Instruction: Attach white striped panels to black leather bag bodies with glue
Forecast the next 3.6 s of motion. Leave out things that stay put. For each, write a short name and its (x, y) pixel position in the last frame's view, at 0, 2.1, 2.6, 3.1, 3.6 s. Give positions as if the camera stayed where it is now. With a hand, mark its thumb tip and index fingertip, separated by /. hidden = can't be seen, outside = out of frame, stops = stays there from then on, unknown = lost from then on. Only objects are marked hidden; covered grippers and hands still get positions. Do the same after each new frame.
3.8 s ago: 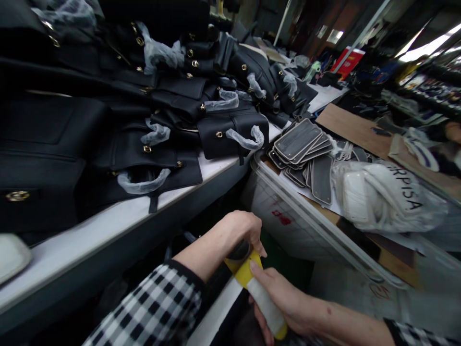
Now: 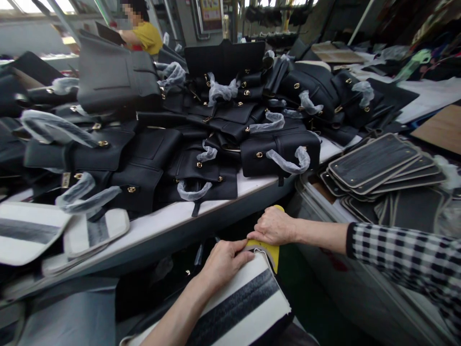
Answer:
black leather bag body with white striped panel: (230, 309) hidden hidden (201, 325) outside
yellow scraper with white-wrapped handle: (268, 247) (185, 288) (145, 314) (137, 321) (143, 320)
right hand: (249, 236)/(263, 234) (161, 280)/(187, 274) (107, 319)/(147, 293) (90, 345)/(136, 303) outside/(138, 303)

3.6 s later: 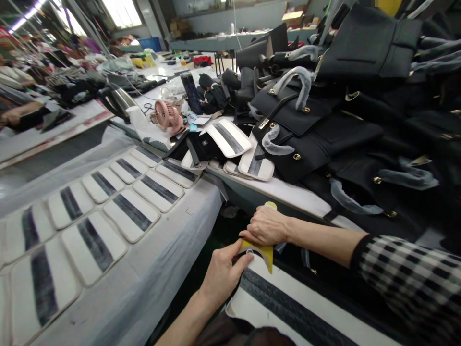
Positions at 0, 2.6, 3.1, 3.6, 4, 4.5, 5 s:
black leather bag body with white striped panel: (292, 310) hidden outside outside outside stops
yellow scraper with white-wrapped handle: (263, 250) hidden outside outside outside (257, 329) (264, 344)

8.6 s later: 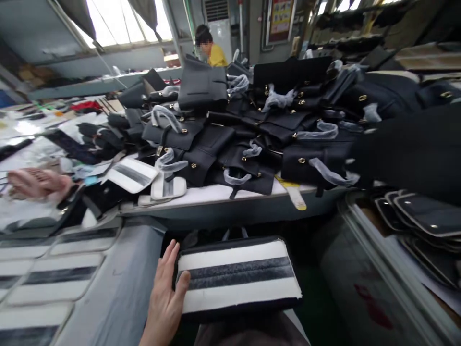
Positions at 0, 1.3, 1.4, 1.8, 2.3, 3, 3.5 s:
black leather bag body with white striped panel: (238, 276) (230, 259) (230, 260) (229, 260) (234, 258) (227, 261) (227, 261)
black leather base panel with four studs: hidden hidden hidden hidden (221, 301) (207, 320) (233, 275)

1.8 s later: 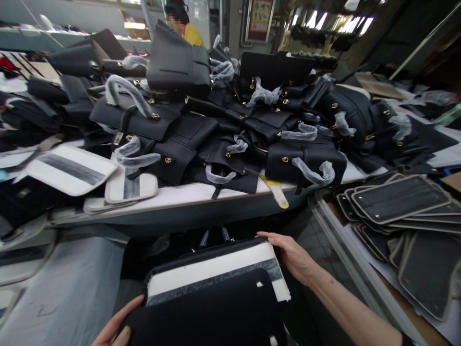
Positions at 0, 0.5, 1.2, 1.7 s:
black leather base panel with four studs: hidden (206, 324) outside (222, 291)
right hand: (269, 239)/(258, 234) (263, 237)/(257, 237) (278, 308)/(267, 302) (271, 240)/(270, 237)

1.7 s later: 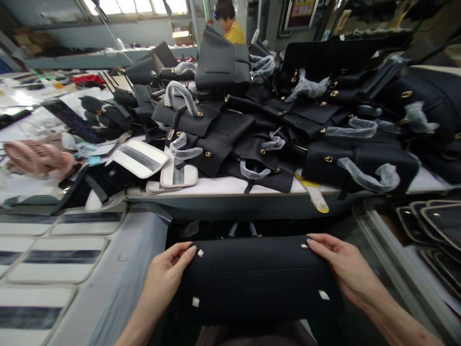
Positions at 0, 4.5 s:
black leather base panel with four studs: (256, 279) (245, 283)
left hand: (197, 248)/(197, 248) (190, 289)/(183, 285)
right hand: (308, 242)/(305, 240) (320, 279)/(316, 268)

